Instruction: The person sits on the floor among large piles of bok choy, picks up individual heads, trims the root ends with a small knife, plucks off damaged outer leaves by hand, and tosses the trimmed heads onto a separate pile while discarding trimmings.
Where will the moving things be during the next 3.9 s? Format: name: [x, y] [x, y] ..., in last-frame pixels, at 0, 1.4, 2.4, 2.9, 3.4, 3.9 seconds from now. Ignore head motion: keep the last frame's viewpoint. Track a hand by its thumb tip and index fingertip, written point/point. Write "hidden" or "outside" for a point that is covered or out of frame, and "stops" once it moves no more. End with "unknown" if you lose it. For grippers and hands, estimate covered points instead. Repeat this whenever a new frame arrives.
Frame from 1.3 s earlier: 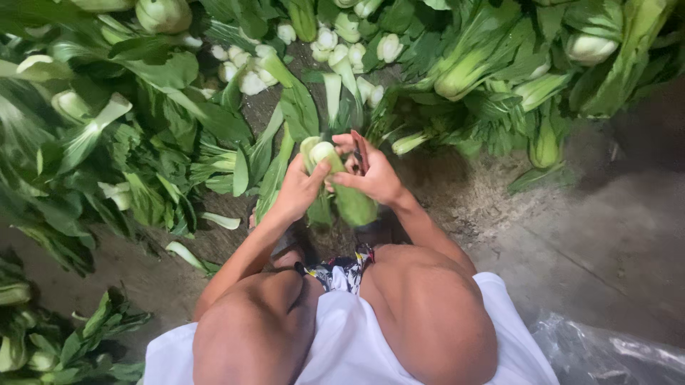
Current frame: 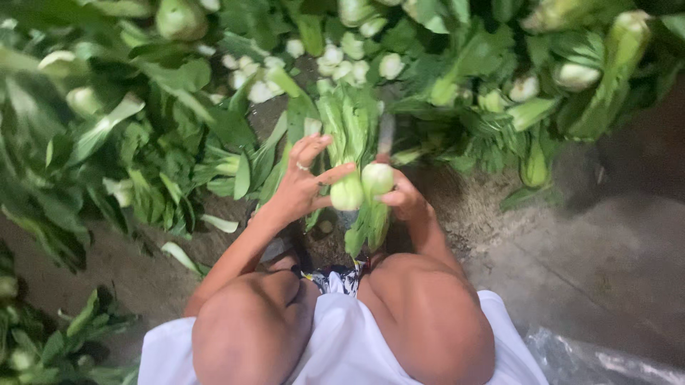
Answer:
small knife with red handle: [385, 139] hidden hidden hidden hidden [476, 104]
small bok choy head: [377, 179] [351, 151] [351, 121] [383, 122] [129, 236] hidden
leafy bok choy head: [346, 190] [311, 159] [290, 135] [355, 123] [105, 220] hidden
left hand: [343, 197]/[345, 161] [323, 186]/[321, 164] [301, 152]/[291, 118] [302, 158]/[257, 101] [176, 215]/[174, 196] [199, 187]/[197, 171]
right hand: [391, 195]/[362, 174] [348, 154]/[353, 137] [331, 140]/[333, 118] [362, 146]/[359, 119] [380, 143]/[384, 134] [436, 98]/[453, 111]

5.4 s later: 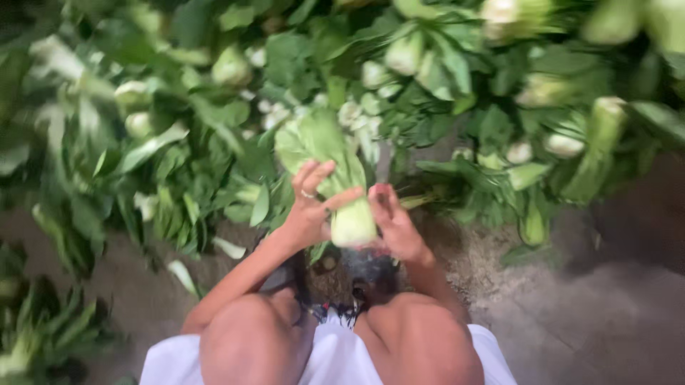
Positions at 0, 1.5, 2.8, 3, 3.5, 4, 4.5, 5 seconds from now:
small knife with red handle: [381, 184] hidden hidden hidden [435, 194] [392, 196] [341, 199] [345, 201]
leafy bok choy head: [351, 219] [321, 182] [558, 182] [559, 191] [412, 220] [382, 210] [352, 213] [355, 212]
long bok choy head: [604, 128] [604, 128] [604, 128] [608, 150] [376, 170] [320, 167] [327, 181] [327, 192]
left hand: [355, 228]/[352, 190] [321, 184]/[329, 166] [276, 182]/[273, 170] [291, 188]/[291, 177] [347, 192]/[358, 169] [329, 192]/[329, 162] [338, 210]/[322, 165] [333, 218]/[329, 181]
right hand: [379, 212]/[378, 185] [354, 195]/[355, 186] [542, 185]/[580, 182] [540, 192]/[568, 189] [406, 242]/[407, 211] [369, 230]/[373, 199] [342, 230]/[351, 192] [350, 222]/[352, 192]

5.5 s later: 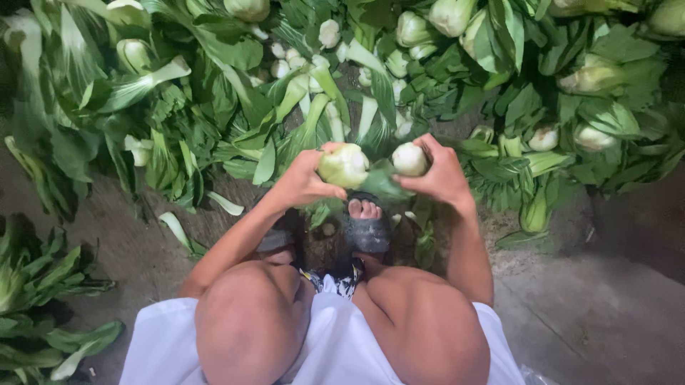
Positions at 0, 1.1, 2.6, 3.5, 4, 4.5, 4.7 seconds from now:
small knife with red handle: hidden hidden [427, 89] [346, 84] [358, 125] [432, 198] [432, 218]
leafy bok choy head: [409, 159] [375, 170] [376, 117] hidden hidden hidden hidden
long bok choy head: [344, 166] [344, 151] [356, 104] hidden hidden hidden hidden
left hand: [346, 202]/[353, 169] [335, 168]/[348, 142] [344, 178]/[363, 128] outside [258, 172]/[258, 151] [314, 237]/[337, 211] [333, 230]/[357, 213]
right hand: [395, 180]/[409, 149] [366, 194]/[368, 155] [386, 118]/[389, 96] [335, 116]/[337, 105] [349, 135]/[342, 137] [414, 192]/[416, 182] [419, 208]/[424, 200]

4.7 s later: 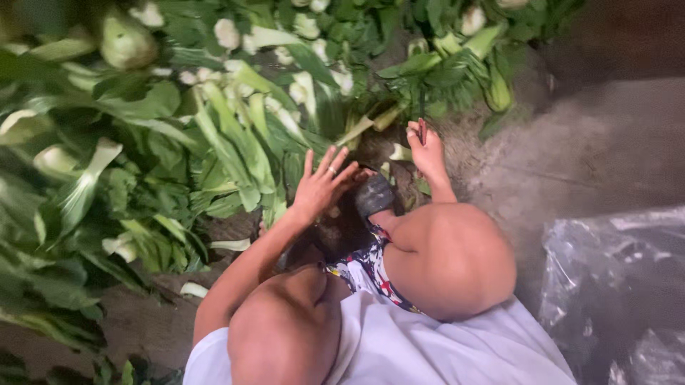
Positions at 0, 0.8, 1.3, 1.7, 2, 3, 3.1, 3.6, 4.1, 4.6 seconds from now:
small knife with red handle: [422, 126] hidden hidden [481, 72] [467, 98] [364, 125] [359, 126] [410, 79] [456, 37] [447, 58]
slim baby bok choy: [447, 45] [447, 45] [448, 51] [451, 71] [437, 91] [346, 114] [345, 116] [362, 122] [457, 59] [432, 90]
white-based bok choy head: [472, 20] [472, 20] [472, 20] [472, 20] [472, 20] [472, 20] [472, 20] [472, 20] [472, 20] [392, 74]
left hand: [344, 189]/[357, 161] [249, 158]/[247, 133] [273, 162]/[261, 139] [372, 121]/[366, 105] [387, 126]/[381, 114] [363, 135]/[351, 115] [361, 137]/[346, 116] [363, 125]/[363, 100] [346, 149]/[328, 122] [366, 138]/[356, 123]
right hand: [406, 124]/[406, 116] [358, 112]/[353, 105] [446, 59]/[460, 46] [453, 86]/[450, 80] [438, 117]/[439, 103] [384, 114]/[378, 107] [382, 108]/[375, 117] [368, 145]/[366, 126] [450, 65]/[468, 45] [419, 101]/[419, 92]

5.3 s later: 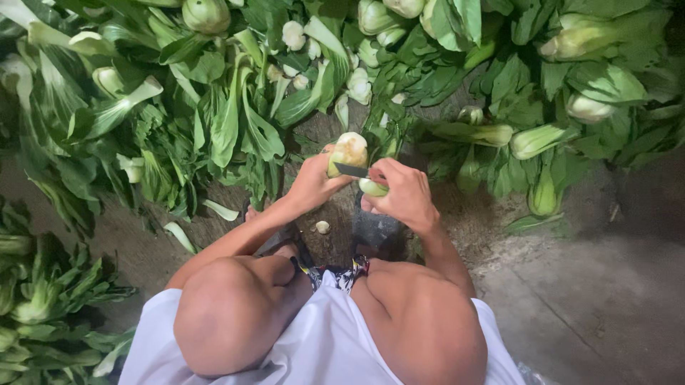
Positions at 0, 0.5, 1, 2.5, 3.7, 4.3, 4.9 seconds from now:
small knife with red handle: [358, 171] [354, 168] hidden [394, 124] hidden [531, 164] hidden
slim baby bok choy: [374, 187] [366, 180] [391, 158] [371, 147] [503, 153] [503, 173] [494, 165]
yellowish baby bok choy: [490, 136] [490, 136] [490, 136] [490, 136] [490, 136] [490, 136] [496, 149]
left hand: [355, 177]/[355, 160] [347, 180]/[349, 163] [341, 176]/[345, 161] [322, 159]/[308, 125] [343, 201]/[357, 180] [365, 204]/[383, 186] [365, 198]/[385, 183]
right hand: [365, 194]/[375, 175] [358, 178]/[370, 169] [377, 170]/[387, 158] [356, 154]/[365, 141] [487, 137]/[498, 135] [486, 162]/[500, 151] [472, 161]/[497, 143]

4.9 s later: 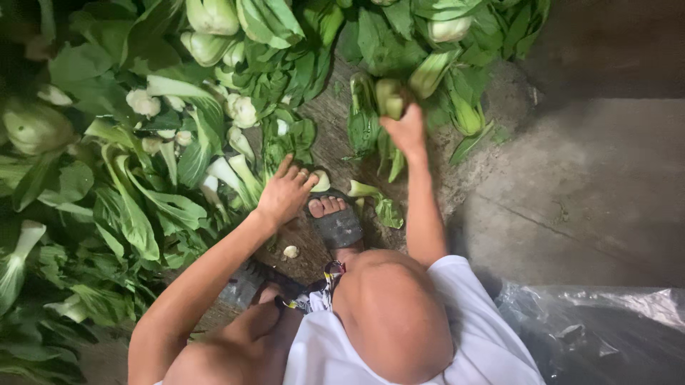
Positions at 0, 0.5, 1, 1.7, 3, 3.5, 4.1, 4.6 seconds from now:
small knife with red handle: hidden hidden hidden [268, 190] [278, 176] [259, 196] hidden hidden
slim baby bok choy: [396, 106] [279, 168] [300, 179] [290, 196] [289, 185] [283, 198] [287, 158] [293, 143]
yellowish baby bok choy: [387, 92] [256, 166] [253, 168] [245, 181] [235, 186] [243, 186] [250, 164] [255, 168]
left hand: [305, 196]/[314, 174] [217, 209]/[214, 190] [273, 185]/[274, 163] [273, 194]/[247, 167] [270, 190]/[256, 179] [273, 203]/[261, 188] [252, 177]/[250, 152] [234, 179]/[235, 167]
right hand: [375, 113]/[388, 84] [279, 182]/[269, 158] [290, 200]/[269, 157] [292, 207]/[286, 183] [285, 199]/[279, 174] [278, 204]/[274, 184] [278, 182]/[272, 153] [289, 168]/[280, 151]

